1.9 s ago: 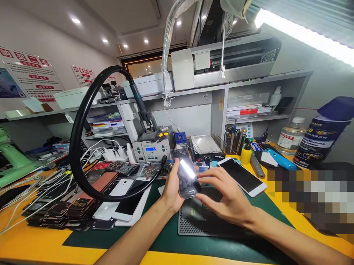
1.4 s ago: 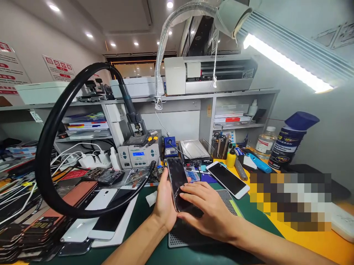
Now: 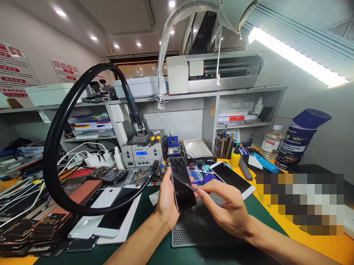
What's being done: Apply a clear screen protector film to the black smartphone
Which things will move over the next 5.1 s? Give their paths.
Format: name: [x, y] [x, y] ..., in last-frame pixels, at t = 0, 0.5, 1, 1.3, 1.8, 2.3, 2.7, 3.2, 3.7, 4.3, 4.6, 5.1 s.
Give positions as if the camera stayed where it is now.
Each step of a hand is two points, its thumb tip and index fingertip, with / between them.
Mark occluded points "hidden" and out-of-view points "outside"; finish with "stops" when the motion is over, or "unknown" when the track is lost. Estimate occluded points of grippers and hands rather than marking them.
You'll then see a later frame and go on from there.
black smartphone: [183, 184] [182, 184] [182, 183] [181, 183] [181, 184] [180, 184] [178, 182] [173, 178] [170, 179] stops
clear screen protector film: [184, 177] [185, 174] [185, 173] [185, 172] [185, 171] [184, 170] [196, 162] [221, 148] [223, 147] [210, 143] [210, 145] [208, 146]
left hand: [172, 167]/[189, 171] [172, 167]/[187, 169] [171, 167]/[186, 169] [172, 165]/[186, 170] [179, 165]/[187, 174] [179, 165]/[185, 172] [166, 163]/[183, 169] [161, 162]/[180, 167] stops
right hand: [203, 194]/[197, 194] [206, 188]/[201, 189] [207, 187]/[202, 188] [206, 187]/[202, 188] [205, 189]/[200, 190] [205, 190]/[197, 190] [215, 168]/[209, 168] [237, 146]/[233, 148] [237, 152]/[235, 150] [219, 146]/[217, 146] [218, 147]/[216, 147] [218, 149]/[218, 150]

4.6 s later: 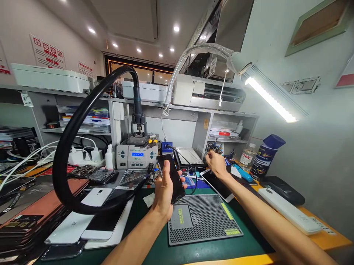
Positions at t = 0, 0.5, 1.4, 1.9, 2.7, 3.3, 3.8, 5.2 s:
black smartphone: [172, 178] [172, 178] [173, 179] [172, 179] [182, 185] [180, 182] [190, 211] [190, 216]
left hand: [168, 159]/[178, 168] [168, 159]/[179, 169] [168, 159]/[180, 168] [166, 159]/[179, 168] [168, 163]/[191, 173] [170, 162]/[181, 166] [180, 177]/[172, 198] [180, 186]/[172, 200]
right hand: [208, 155]/[207, 155] [208, 158]/[207, 158] [207, 160]/[208, 159] [206, 159]/[207, 160] [186, 201]/[187, 176] [186, 201]/[184, 174] [214, 228]/[191, 195] [206, 158]/[210, 159]

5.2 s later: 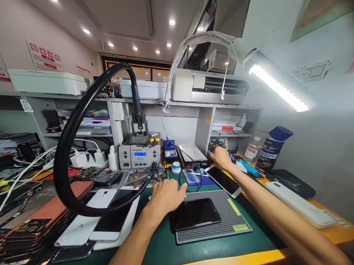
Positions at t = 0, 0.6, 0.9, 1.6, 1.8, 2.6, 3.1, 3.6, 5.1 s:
clear screen protector film: [206, 152] [210, 146] [208, 150] [215, 151] [212, 152] [191, 169] [181, 168] [180, 167] [173, 165]
clear plastic backing sheet: hidden hidden [155, 177] [151, 159] [157, 161] [166, 166] [167, 162] stops
left hand: [185, 184]/[178, 198] [182, 177]/[178, 191] [159, 164]/[160, 164] [149, 156]/[147, 157] [153, 159]/[152, 160] [147, 163]/[150, 157] [149, 163]/[150, 155] [151, 164]/[150, 154] [155, 165]/[153, 152]
right hand: [210, 154]/[214, 154] [216, 145]/[214, 146] [222, 146]/[219, 145] [227, 153]/[220, 149] [222, 160]/[218, 155] [199, 187]/[194, 181] [196, 188]/[191, 182] [194, 187]/[191, 183] [192, 189]/[189, 186]

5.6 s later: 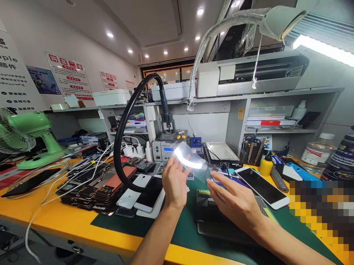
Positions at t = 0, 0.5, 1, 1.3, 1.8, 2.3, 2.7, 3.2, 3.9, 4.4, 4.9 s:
clear screen protector film: [194, 160] [193, 160] [194, 162] [195, 161] [201, 164] [204, 161] [203, 160] [203, 163] [207, 164] [223, 172] [222, 189]
clear plastic backing sheet: [191, 158] [191, 158] [191, 159] [193, 159] [200, 163] [204, 161] [203, 160] [203, 163] [207, 164] [223, 172] [222, 189]
left hand: [178, 160]/[178, 148] [179, 158]/[178, 148] [184, 158]/[181, 153] [183, 159]/[177, 150] [180, 158]/[175, 150] [194, 161]/[193, 156] [202, 163]/[204, 167] [194, 161]/[196, 161] [220, 187]/[218, 198] [220, 192]/[220, 209] [223, 210]/[213, 230]
right hand: [214, 186]/[209, 184] [214, 187]/[208, 185] [214, 188]/[207, 185] [213, 189]/[206, 185] [218, 183]/[214, 181] [215, 183]/[216, 192] [215, 183]/[216, 194] [214, 192]/[219, 201] [219, 183]/[222, 193] [219, 192]/[217, 199] [229, 174]/[229, 177]

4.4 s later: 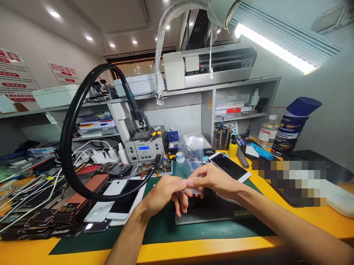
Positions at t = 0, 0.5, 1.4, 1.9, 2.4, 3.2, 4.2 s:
clear screen protector film: [192, 162] [193, 178] [199, 180] [204, 186] [191, 167] [211, 137] [205, 143]
clear plastic backing sheet: [192, 162] [193, 178] [199, 180] [204, 186] [191, 167] [211, 137] [205, 143]
left hand: [190, 182]/[192, 198] [193, 198]/[186, 219] [195, 201]/[187, 223] [198, 210]/[187, 231] [192, 185]/[189, 204] [186, 173]/[187, 184] [187, 176]/[186, 187]
right hand: [188, 183]/[189, 189] [199, 163]/[200, 165] [205, 150]/[203, 165] [201, 160]/[204, 170] [206, 155]/[198, 165] [217, 134]/[219, 138] [215, 147]/[218, 145]

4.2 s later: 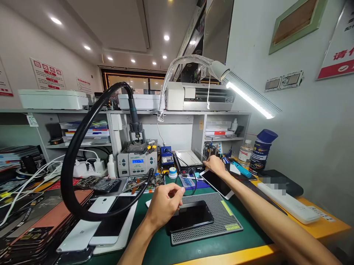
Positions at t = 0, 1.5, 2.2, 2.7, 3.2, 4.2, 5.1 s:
clear screen protector film: [195, 159] [187, 158] [186, 157] [186, 156] [185, 155] [190, 143] [171, 167]
clear plastic backing sheet: [195, 159] [187, 158] [186, 157] [186, 156] [185, 155] [190, 143] [171, 167]
left hand: [186, 189]/[184, 200] [184, 186]/[182, 197] [183, 186]/[181, 197] [182, 186]/[180, 198] [181, 186]/[180, 198] [181, 184]/[181, 193] [167, 172]/[167, 173]
right hand: [204, 163]/[207, 161] [193, 167]/[190, 163] [190, 161]/[193, 158] unknown

